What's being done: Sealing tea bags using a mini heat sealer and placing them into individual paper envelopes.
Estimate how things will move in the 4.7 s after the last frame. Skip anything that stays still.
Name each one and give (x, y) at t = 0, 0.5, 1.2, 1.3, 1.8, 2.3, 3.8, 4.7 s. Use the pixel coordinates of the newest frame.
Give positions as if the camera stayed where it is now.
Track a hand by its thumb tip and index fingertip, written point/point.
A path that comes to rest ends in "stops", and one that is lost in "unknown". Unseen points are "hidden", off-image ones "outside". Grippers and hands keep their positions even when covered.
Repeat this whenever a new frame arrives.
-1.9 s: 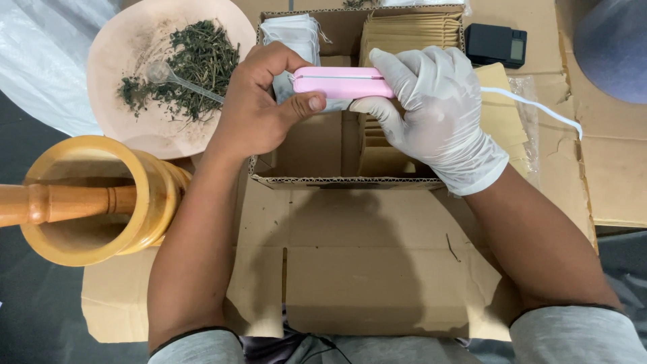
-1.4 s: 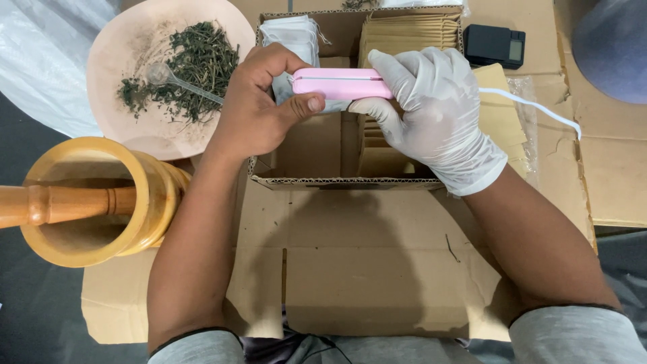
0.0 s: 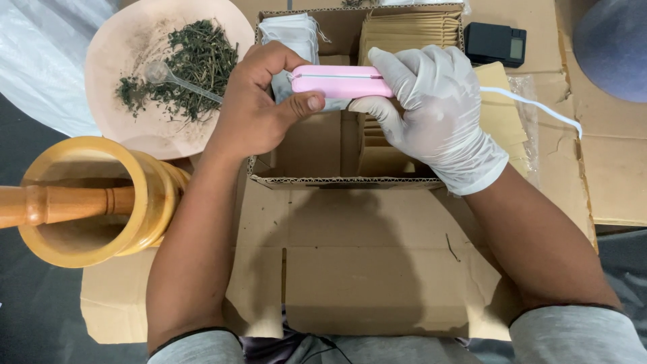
pink mini heat sealer: (354, 81) (361, 69) (393, 189) (386, 209) (358, 233) (371, 225) stops
white drawstring tea bag: (330, 103) (331, 98) (326, 79) (325, 79) (324, 79) (328, 79) (324, 80) (331, 100)
kraft paper envelope: (497, 108) (497, 108) (497, 108) (497, 108) (497, 108) (497, 108) hidden (398, 56)
left hand: (325, 95)/(307, 84) (325, 96)/(316, 47) (326, 91)/(314, 45) (327, 92)/(312, 45) (328, 91)/(311, 48) (329, 92)/(318, 46) (324, 89)/(317, 43) (310, 110)/(327, 72)
right hand: (354, 101)/(375, 53) (363, 98)/(389, 35) (393, 206)/(403, 148) (392, 224)/(402, 169) (360, 257)/(372, 224) (413, 198)/(417, 168) unknown

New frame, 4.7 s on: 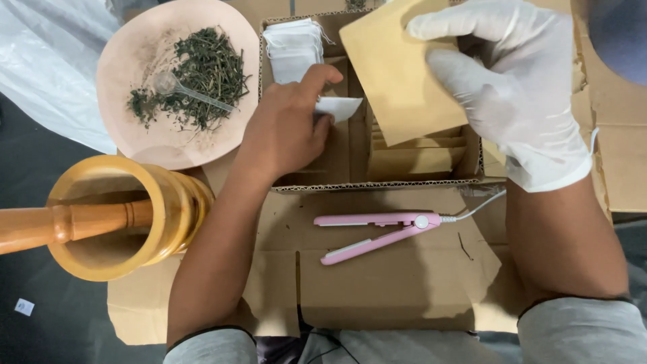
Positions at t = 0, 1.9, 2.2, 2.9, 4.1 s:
white drawstring tea bag: (338, 107) (365, 88) (345, 103) (345, 103) (344, 86)
kraft paper envelope: (404, 69) hidden hidden (304, 51) (303, 45)
left hand: (318, 119)/(333, 81) (364, 109)/(380, 63) (349, 82)/(347, 49) (298, 63)/(281, 60) (292, 66)/(273, 65)

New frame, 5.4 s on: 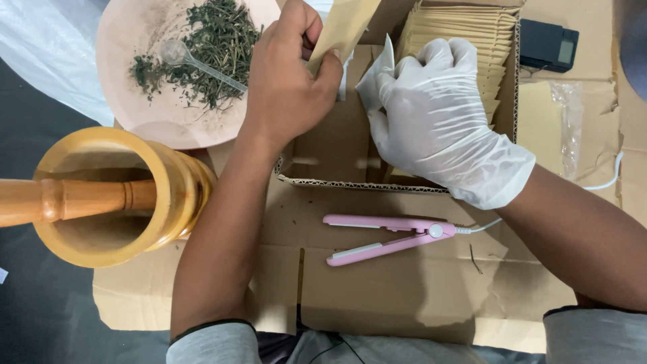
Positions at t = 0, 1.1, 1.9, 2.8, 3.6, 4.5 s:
white drawstring tea bag: (374, 77) (397, 104) (389, 110) (383, 112) (397, 112) (395, 105)
kraft paper envelope: (342, 28) (377, 58) (379, 68) (385, 74) (381, 66) (376, 73)
left hand: (328, 53)/(307, 48) (365, 76)/(349, 44) (382, 121)/outside (392, 125)/outside (388, 122)/(370, 3) (387, 119)/(379, 20)
right hand: (377, 98)/(392, 78) (419, 54)/(416, 12) (399, 56)/(395, 12) (398, 65)/(404, 15) (400, 65)/(398, 24) (404, 46)/(393, 29)

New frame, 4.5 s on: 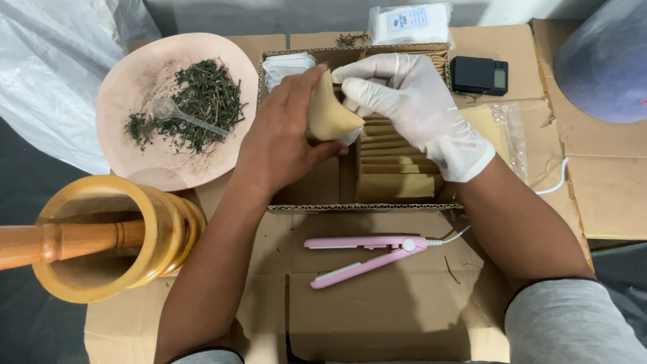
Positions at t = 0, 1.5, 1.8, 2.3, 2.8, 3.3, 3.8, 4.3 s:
white drawstring tea bag: (350, 135) hidden hidden hidden (350, 142) (348, 143) (341, 149) (342, 149)
kraft paper envelope: (329, 111) (340, 121) (338, 119) (336, 124) (336, 112) (338, 109) (342, 113) (343, 113)
left hand: (347, 148)/(325, 71) (347, 142)/(335, 93) (342, 144)/(334, 95) (346, 146)/(332, 96) (341, 148)/(325, 64) (335, 137)/(324, 69) (329, 147)/(327, 72) (331, 142)/(329, 79)
right hand: (344, 89)/(336, 77) (337, 105)/(338, 121) (340, 96)/(350, 123) (338, 121)/(333, 123) (355, 106)/(347, 107) (357, 100)/(348, 99) (357, 118)/(343, 107) (361, 117)/(354, 111)

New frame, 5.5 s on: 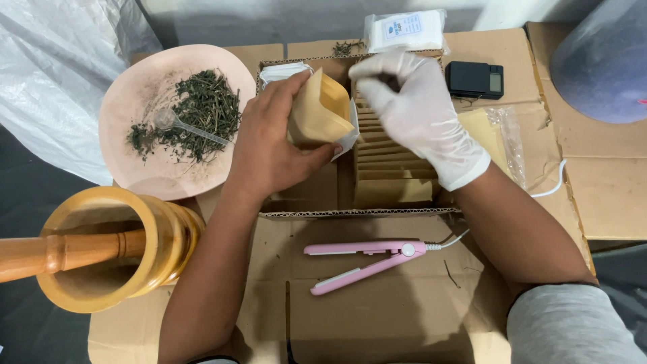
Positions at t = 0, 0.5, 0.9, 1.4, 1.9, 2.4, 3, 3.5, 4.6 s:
white drawstring tea bag: (350, 133) (349, 139) (362, 80) (368, 78) (364, 87) (358, 87) (351, 92) (352, 86) (346, 96)
left hand: (336, 147)/(310, 75) (338, 155)/(310, 87) (335, 156)/(308, 85) (333, 157)/(312, 86) stops
right hand: (361, 84)/(349, 75) (362, 123)/(347, 127) (390, 77)/(375, 58) (406, 75)/(405, 33) (395, 85)/(385, 46) (389, 90)/(382, 57) (361, 78)/(359, 55) (360, 74)/(371, 23) (341, 100)/(344, 59)

